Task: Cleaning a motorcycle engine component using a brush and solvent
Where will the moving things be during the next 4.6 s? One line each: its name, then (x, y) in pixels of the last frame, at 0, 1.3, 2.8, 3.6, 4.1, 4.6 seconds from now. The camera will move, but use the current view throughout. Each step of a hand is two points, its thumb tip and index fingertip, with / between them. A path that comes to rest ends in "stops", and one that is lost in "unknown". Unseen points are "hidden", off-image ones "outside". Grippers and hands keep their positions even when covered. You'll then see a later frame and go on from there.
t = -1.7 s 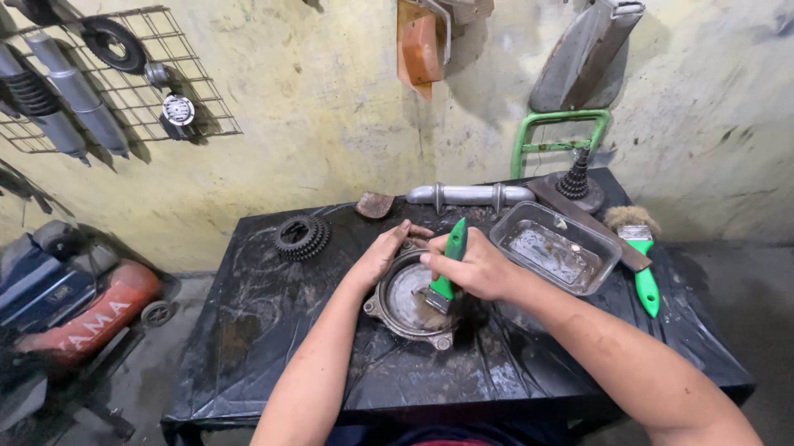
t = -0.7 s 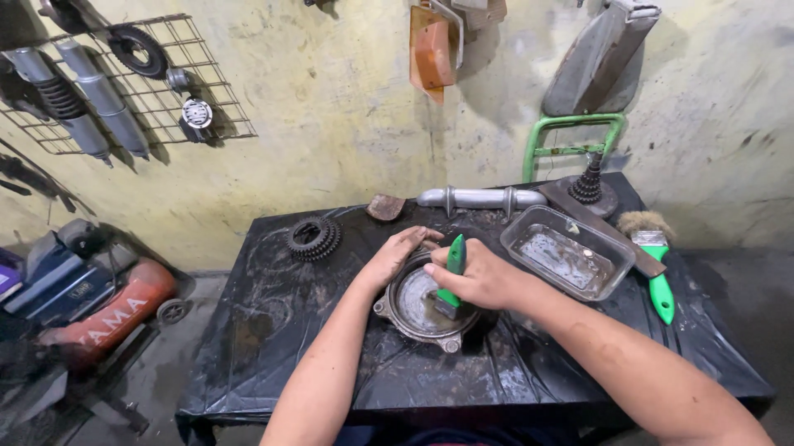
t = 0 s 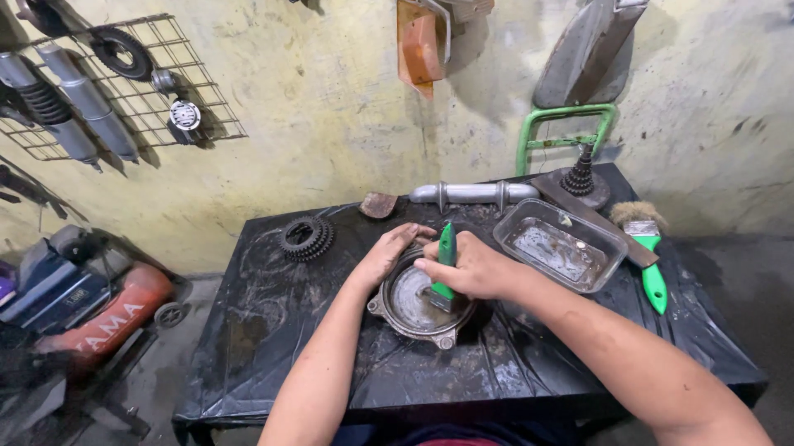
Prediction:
green-handled paintbrush: (444, 266) (449, 259) (437, 268) (451, 247) (447, 257) (444, 265)
right hand: (423, 264)/(435, 278) (425, 255)/(444, 270) (416, 263)/(419, 277) (434, 229)/(435, 253) (427, 246)/(440, 268) (421, 258)/(432, 279)

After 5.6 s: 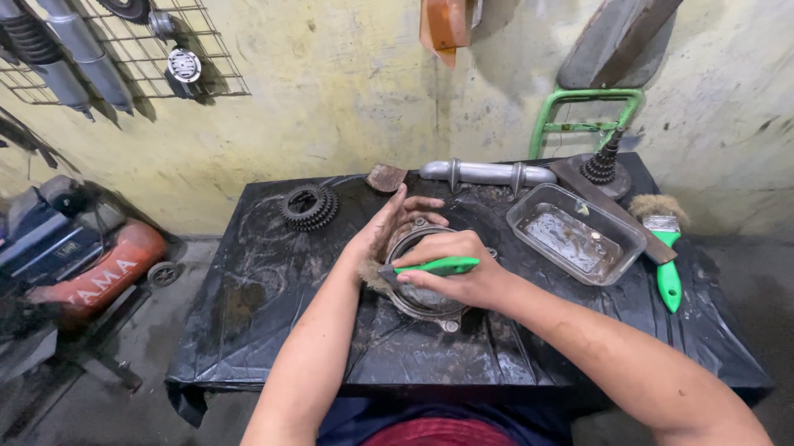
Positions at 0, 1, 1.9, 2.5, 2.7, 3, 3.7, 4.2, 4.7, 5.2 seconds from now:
green-handled paintbrush: (422, 268) (494, 219) (496, 219) (496, 221) (489, 212) (494, 223) (483, 217) (487, 214) stops
left hand: (402, 184)/(441, 201) (433, 212)/(446, 206) (437, 217)/(447, 208) stops
right hand: (398, 276)/(393, 269) (471, 202)/(502, 221) (470, 200)/(499, 224) (474, 200)/(502, 225) (472, 189)/(498, 216) (467, 203)/(497, 228) (463, 196)/(489, 220) (468, 196)/(493, 221) (471, 195)/(498, 222) (471, 201)/(495, 225)

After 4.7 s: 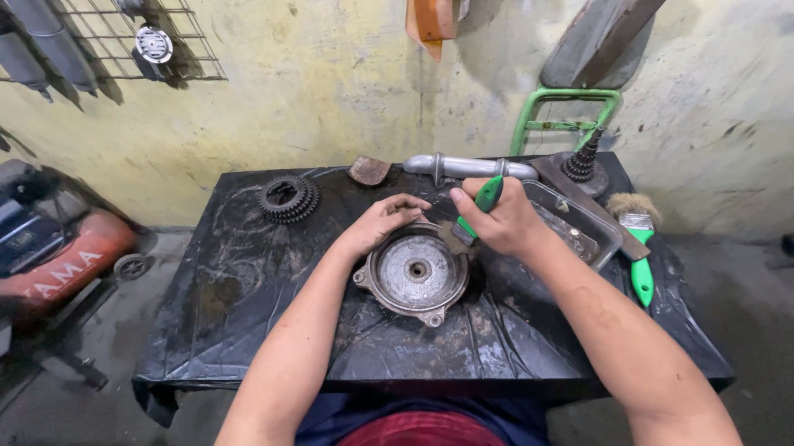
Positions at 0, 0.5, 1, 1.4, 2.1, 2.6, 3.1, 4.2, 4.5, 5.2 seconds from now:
green-handled paintbrush: (476, 212) (473, 214) (458, 228) (449, 228) (458, 230) (453, 239) (449, 245) (455, 237) (445, 254) (452, 240)
left hand: (423, 214)/(432, 206) (422, 214)/(430, 206) (417, 199)/(434, 207) (408, 188)/(434, 205) (420, 199)/(435, 208) stops
right hand: (455, 192)/(482, 219) (455, 198)/(478, 221) (437, 212)/(459, 230) (430, 213)/(435, 224) (437, 220)/(446, 220) (434, 233)/(443, 235) (438, 236)/(447, 234) (440, 223)/(449, 223) (430, 246)/(439, 244) (434, 200)/(418, 180)

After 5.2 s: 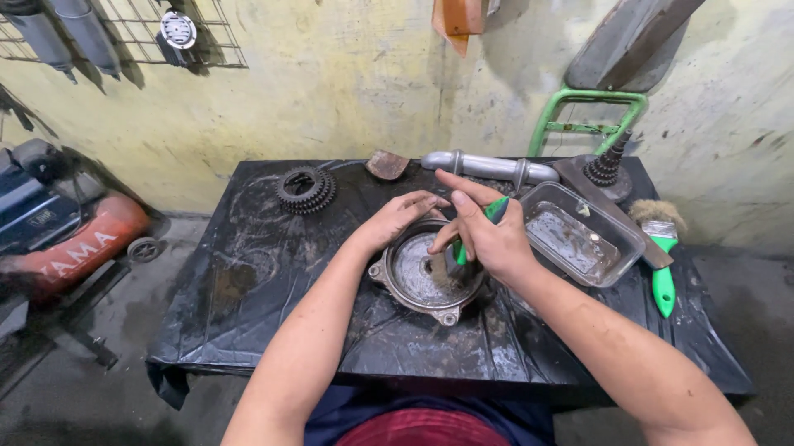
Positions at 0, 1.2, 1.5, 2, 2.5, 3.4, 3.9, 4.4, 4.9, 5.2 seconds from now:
green-handled paintbrush: (471, 238) (470, 243) (470, 247) (471, 246) (472, 239) (470, 247) (486, 228) (461, 248) (478, 232) (471, 237)
left hand: (439, 200)/(449, 202) (440, 213)/(447, 203) stops
right hand: (456, 196)/(440, 176) (445, 210)/(437, 174) (446, 243)/(425, 215) (445, 227)/(451, 230) (436, 222)/(438, 209) (438, 230)/(452, 240) (482, 179)/(482, 221) (448, 199)/(446, 249) (469, 182)/(454, 229) (450, 190)/(465, 226)

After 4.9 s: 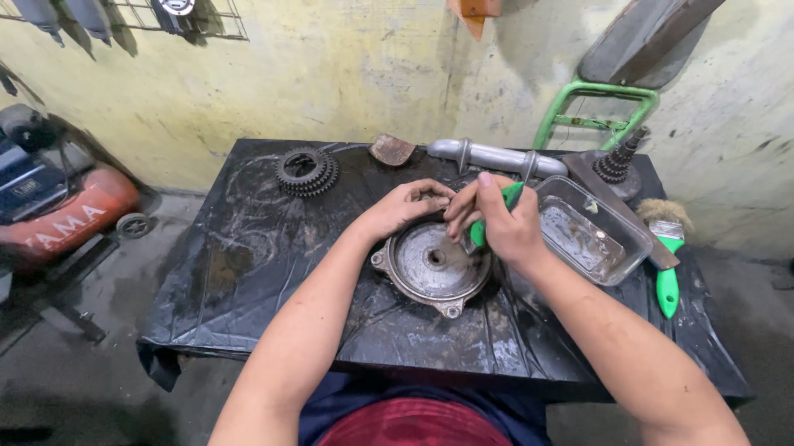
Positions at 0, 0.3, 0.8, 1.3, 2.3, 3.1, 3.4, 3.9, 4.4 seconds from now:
green-handled paintbrush: (488, 223) (480, 228) (464, 214) (459, 242) (476, 276) (454, 272) (437, 275) (481, 199) (454, 204)
left hand: (450, 203)/(458, 194) (447, 204)/(455, 194) (445, 181)/(455, 190) (441, 179)/(459, 195) (422, 223)/(428, 202) (426, 223)/(433, 203) (433, 221)/(436, 208) (426, 220)/(438, 200) (431, 197)/(437, 198)
right hand: (481, 171)/(462, 219) (461, 178)/(473, 216) (443, 209)/(448, 209) (436, 242)/(448, 254) (445, 268)/(463, 288) (424, 267)/(458, 280) (406, 269)/(402, 279) (457, 199)/(460, 199) (439, 215)/(437, 199)

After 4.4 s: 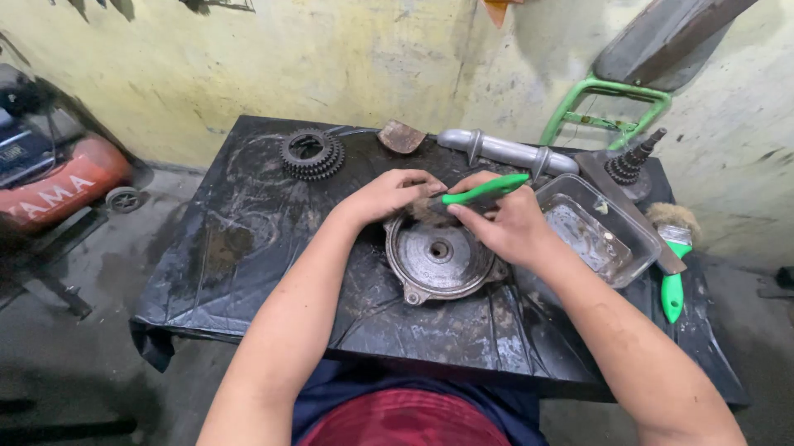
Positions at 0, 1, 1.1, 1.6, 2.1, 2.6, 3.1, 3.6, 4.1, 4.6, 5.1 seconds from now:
green-handled paintbrush: (469, 197) (446, 231) (454, 233) (454, 214) (450, 220) (457, 225) (461, 234) (468, 225) (469, 227) (464, 228) (461, 234)
left hand: (443, 189)/(448, 189) (449, 197)/(450, 192) (448, 207)/(451, 194) (444, 176)/(446, 186) stops
right hand: (452, 207)/(451, 190) (425, 249)/(422, 231) (428, 255)/(421, 242) (439, 218)/(437, 210) (426, 223)/(421, 217) (436, 222)/(427, 217) (432, 231)/(423, 229) (443, 217)/(440, 224) (448, 214)/(461, 226) (446, 222)/(469, 234) (442, 226)/(457, 237)

